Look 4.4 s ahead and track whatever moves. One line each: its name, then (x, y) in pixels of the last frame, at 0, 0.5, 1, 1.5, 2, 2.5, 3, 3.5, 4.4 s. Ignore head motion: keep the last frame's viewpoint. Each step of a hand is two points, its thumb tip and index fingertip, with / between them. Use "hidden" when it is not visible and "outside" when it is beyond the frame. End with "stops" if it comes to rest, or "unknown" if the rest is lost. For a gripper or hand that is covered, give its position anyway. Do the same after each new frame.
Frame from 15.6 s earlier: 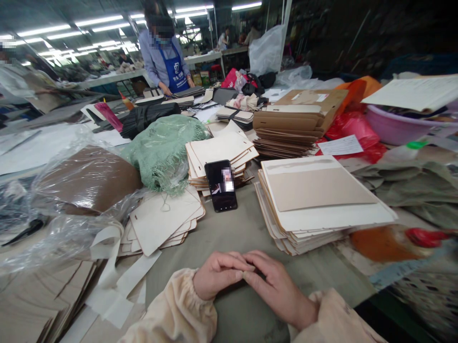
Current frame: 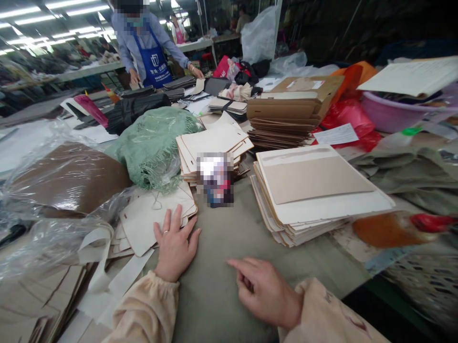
right hand: (244, 281)/(225, 265) (248, 289)/(224, 267) (244, 284)/(224, 264) (248, 288)/(225, 267) (243, 282)/(224, 261) (249, 289)/(225, 263) (245, 287)/(225, 262) (245, 285)/(225, 262) (247, 291)/(225, 263)

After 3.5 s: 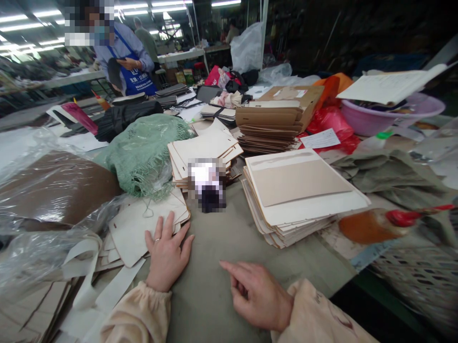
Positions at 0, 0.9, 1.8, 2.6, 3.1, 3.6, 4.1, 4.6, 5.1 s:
right hand: (238, 290)/(217, 267) (240, 296)/(217, 269) (241, 295)/(218, 269) (241, 295)/(216, 271) (239, 296)/(217, 271) (241, 297)/(216, 272) (237, 294)/(216, 270) (236, 292)/(216, 270) (240, 299)/(217, 271)

